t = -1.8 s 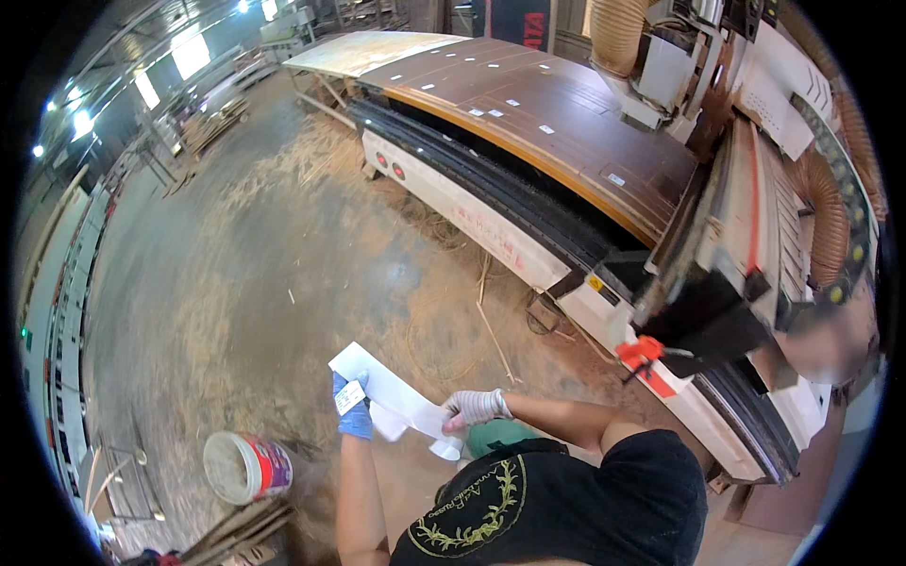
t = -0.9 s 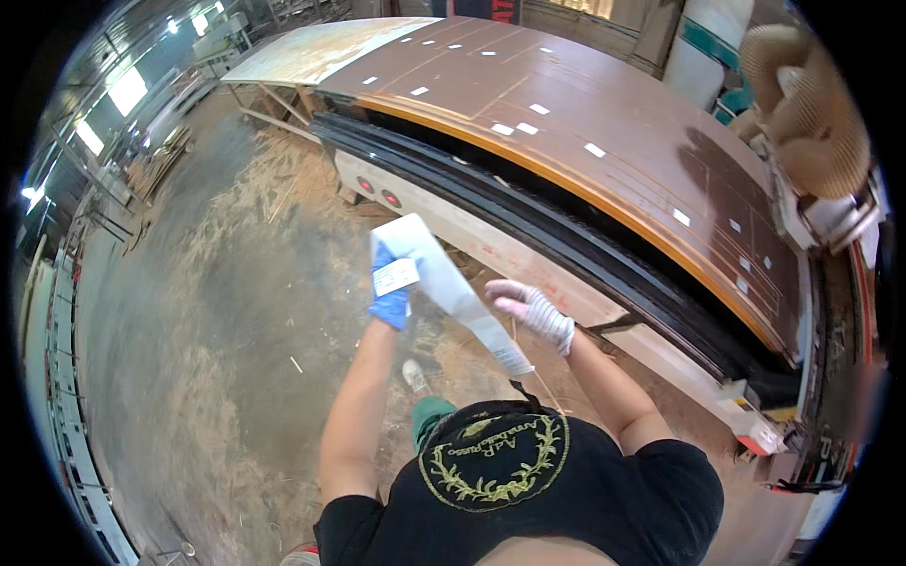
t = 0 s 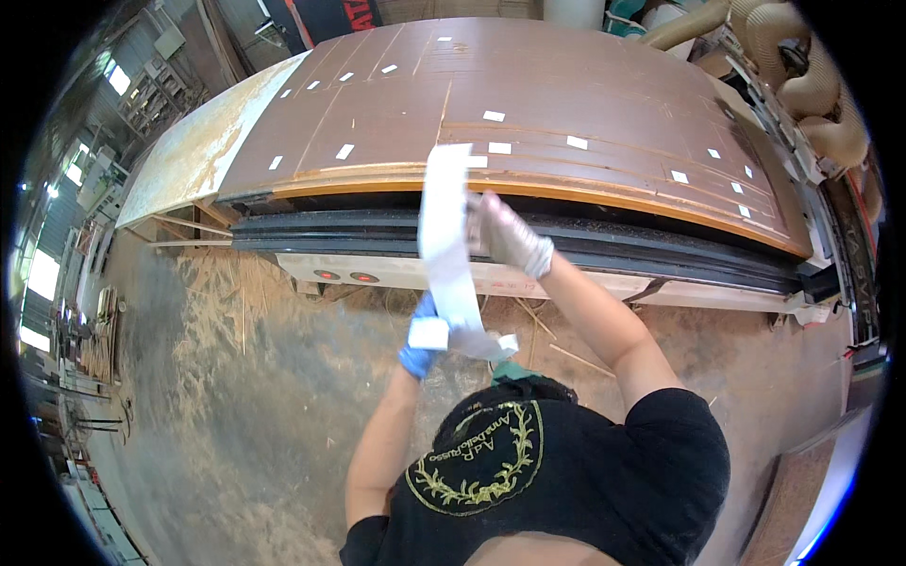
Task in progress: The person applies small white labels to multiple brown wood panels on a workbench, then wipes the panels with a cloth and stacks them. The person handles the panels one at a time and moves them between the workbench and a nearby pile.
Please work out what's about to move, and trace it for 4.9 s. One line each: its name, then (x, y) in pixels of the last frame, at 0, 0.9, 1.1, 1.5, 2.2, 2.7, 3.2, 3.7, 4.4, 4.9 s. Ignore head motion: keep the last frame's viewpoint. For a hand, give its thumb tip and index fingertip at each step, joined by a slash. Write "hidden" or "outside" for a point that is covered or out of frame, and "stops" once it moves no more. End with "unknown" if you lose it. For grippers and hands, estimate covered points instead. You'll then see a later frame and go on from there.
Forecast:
long white label backing strip: (446, 248) (429, 123) (409, 122) (409, 131) (482, 126) (579, 107) (592, 135) (598, 124) (573, 106) (542, 103)
small white printed label: (429, 334) (387, 153) (377, 131) (382, 118) (462, 104) (564, 79) (586, 102) (578, 93) (545, 75) (515, 72)
small white printed label: hidden hidden hidden hidden hidden hidden (611, 86) (685, 88) (694, 110) (661, 91)
left hand: (458, 318)/(452, 285) (415, 145)/(418, 143) (403, 122)/(404, 120) (405, 107)/(407, 104) (484, 101)/(491, 91) (584, 84)/(589, 74) (602, 115)/(608, 105) (592, 96)/(590, 81) (561, 69)/(546, 57) (526, 70)/(512, 61)
right hand: (490, 195)/(448, 202) (444, 49)/(431, 57) (430, 71)/(421, 86) (413, 116)/(424, 92) (498, 89)/(497, 83) (589, 79)/(589, 72) (617, 99)/(617, 100) (687, 111)/(692, 95) (698, 125)/(696, 120) (674, 105)/(675, 96)

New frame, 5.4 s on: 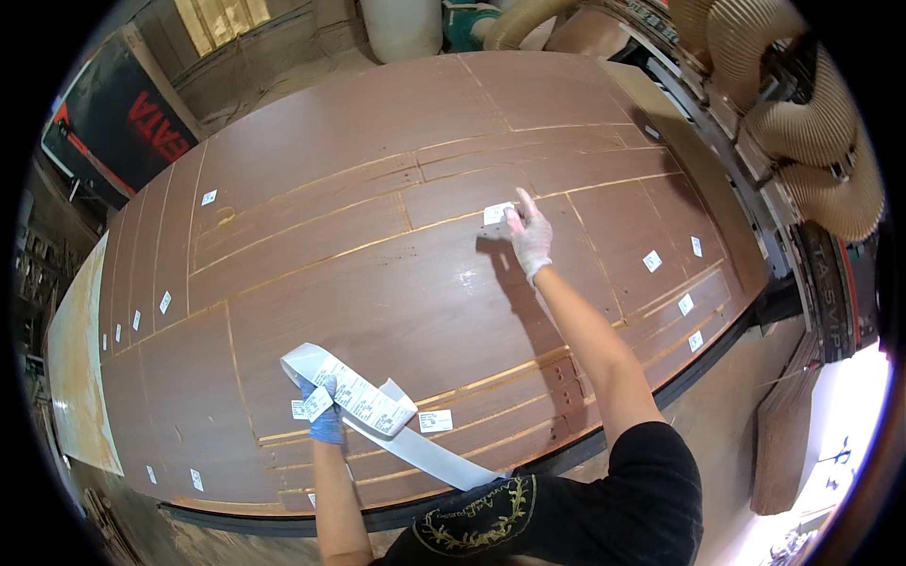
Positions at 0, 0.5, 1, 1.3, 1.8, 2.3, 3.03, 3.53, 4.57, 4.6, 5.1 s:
long white label backing strip: (361, 400) (357, 386) (350, 393) (335, 409) (332, 423) (333, 423) (326, 471) (336, 547) (354, 481) (355, 475) (339, 484)
small white printed label: (316, 403) (316, 394) (327, 405) (323, 440) (306, 310) (331, 236) (302, 253) stops
small white printed label: (497, 214) (475, 208) (451, 201) stops
small white printed label: hidden hidden hidden hidden hidden hidden hidden hidden (463, 187) (460, 170) (439, 146)
left hand: (333, 377)/(312, 360) (332, 368)/(313, 354) (328, 369)/(301, 348) (327, 398)/(290, 376) (298, 405)/(264, 391) (312, 413)/(289, 398) (301, 457)/(270, 429) (336, 554)/(290, 526) (316, 446)/(296, 429) (316, 445)/(296, 429) (312, 463)/(300, 453)
right hand: (510, 211)/(518, 191) (463, 199)/(473, 174) (381, 356)/(369, 355) (332, 414)/(335, 417) (319, 304)/(326, 304) (333, 233)/(344, 210) (346, 483)/(320, 439) (342, 557)/(320, 538) (468, 192)/(466, 183) (465, 174)/(464, 166) (450, 147)/(456, 143)

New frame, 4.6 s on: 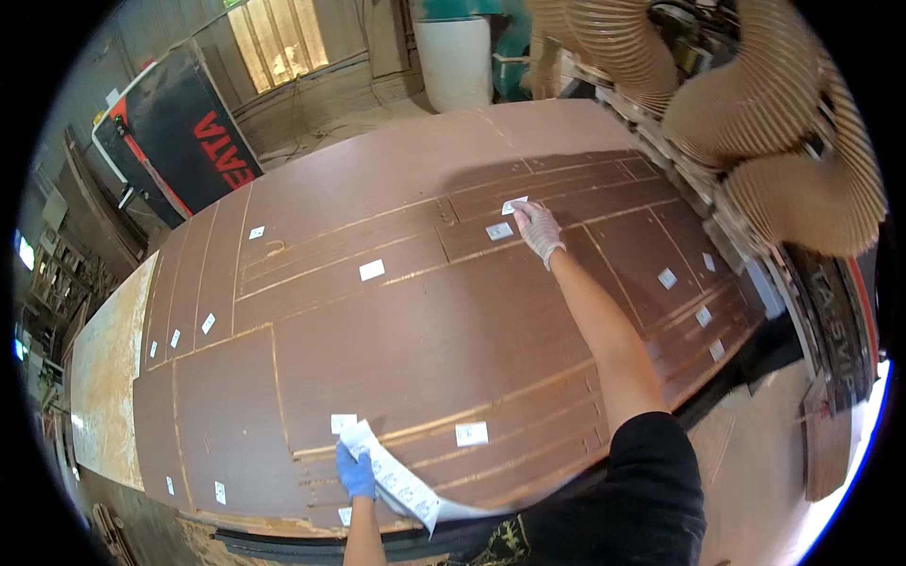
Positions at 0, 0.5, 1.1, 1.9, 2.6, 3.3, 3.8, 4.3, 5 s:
long white label backing strip: (399, 481) (382, 490) (411, 474) outside (392, 498) (408, 495) (361, 560) outside outside
small white printed label: (514, 205) (490, 192) (485, 182) stops
left hand: (365, 449)/(346, 433) (356, 468)/(345, 457) (362, 448)/(342, 434) outside/(313, 545) (379, 488)/(355, 473) (389, 480)/(355, 463) (334, 561)/(301, 541) outside outside
right hand: (516, 211)/(514, 205) (498, 192)/(504, 189) (418, 407)/(394, 396) outside/(337, 561) (494, 205)/(491, 200) (453, 289)/(442, 278) outside/(325, 546) outside outside

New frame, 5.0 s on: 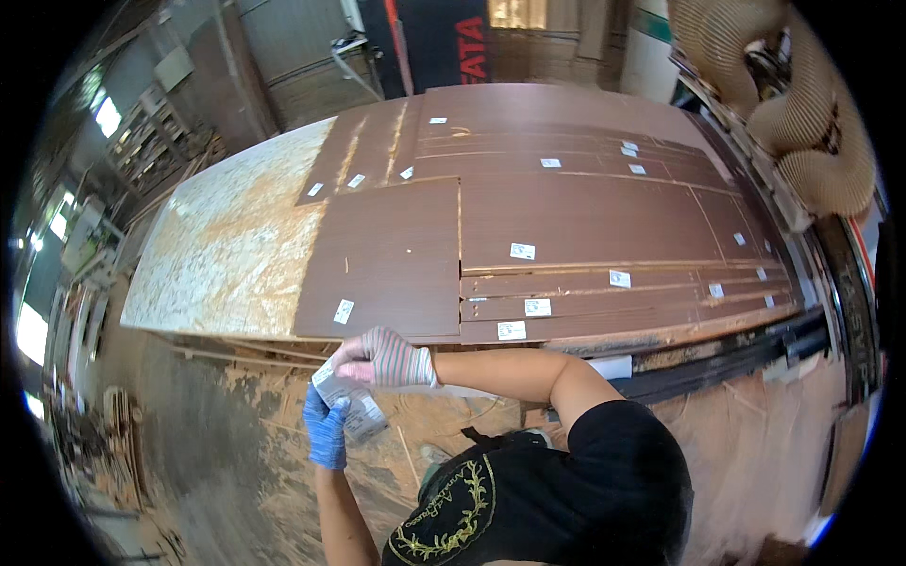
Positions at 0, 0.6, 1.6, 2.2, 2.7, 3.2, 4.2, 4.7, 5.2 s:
long white label backing strip: (351, 400) (194, 233) (344, 198) (333, 184) (380, 184) (460, 191) (425, 210) (530, 144) (573, 144)
small white printed label: hidden (499, 152) (477, 121) stops
left hand: (346, 400)/(330, 373) (150, 202)/(141, 194) (344, 194)/(331, 186) (351, 194)/(336, 170) (395, 199)/(384, 176) (463, 206)/(457, 180) (436, 203)/(403, 198) (537, 139)/(515, 128) (576, 141)/(551, 127)
right hand: (343, 368)/(340, 368) (506, 160)/(505, 155) (439, 155)/(434, 151) (355, 186)/(348, 177) (402, 185)/(394, 173) (476, 181)/(477, 184) (512, 151)/(513, 149) (572, 145)/(552, 128) (611, 151)/(585, 126)

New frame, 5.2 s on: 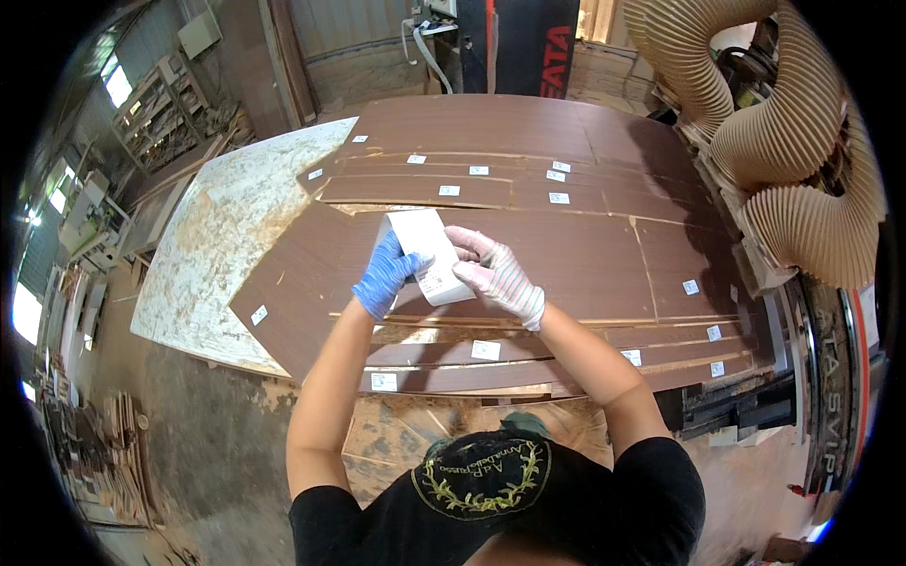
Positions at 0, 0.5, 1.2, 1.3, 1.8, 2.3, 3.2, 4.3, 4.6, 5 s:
long white label backing strip: (429, 255) (483, 277) (496, 270) (491, 266) (495, 272) (497, 272) (496, 280) (490, 318) (467, 341) (470, 350)
small white printed label: hidden hidden hidden hidden hidden (575, 200) (624, 154) stops
left hand: (430, 253)/(423, 227) (494, 288)/(477, 249) (504, 272)/(492, 245) (497, 265)/(488, 241) (490, 232)/(495, 237) (494, 244)/(487, 251) (491, 259)/(485, 271) (489, 309)/(493, 300) (469, 336)/(475, 336) (462, 336)/(467, 332)
right hand: (458, 267)/(447, 232) (496, 277)/(490, 265) (513, 261)/(504, 245) (519, 253)/(506, 237) (519, 262)/(510, 244) (573, 214)/(571, 210) (596, 166)/(599, 167) (499, 321)/(498, 300) (491, 367)/(486, 354) (489, 369)/(487, 365)

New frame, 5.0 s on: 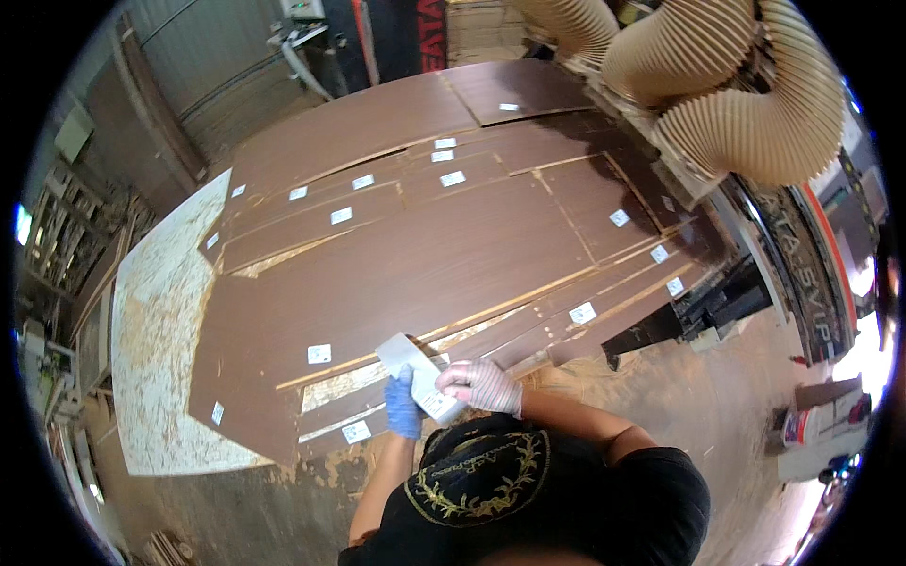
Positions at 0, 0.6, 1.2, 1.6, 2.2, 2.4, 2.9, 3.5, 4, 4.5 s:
long white label backing strip: (420, 378) (380, 381) (368, 372) (381, 364) (419, 332) (422, 325) (419, 328) (317, 466) (349, 466) (393, 407)
small white printed label: hidden hidden hidden (598, 346) (489, 343) (464, 343) (449, 355) (565, 359) (568, 379) (552, 386)
left hand: (407, 366)/(411, 357) (285, 358)/(291, 348) (204, 375)/(191, 365) (230, 334)/(229, 327) (394, 331)/(392, 323) (431, 342)/(431, 326) (441, 351)/(437, 335) (281, 474)/(264, 482) (351, 471)/(323, 459) (391, 428)/(367, 374)
right hand: (446, 392)/(442, 388) (507, 396)/(500, 393) (622, 343)/(617, 342) (596, 336)/(597, 334) (504, 328)/(493, 322) (484, 331)/(470, 321) (465, 350)/(457, 341) (574, 348)/(572, 342) (572, 369)/(570, 362) (557, 374)/(555, 368)

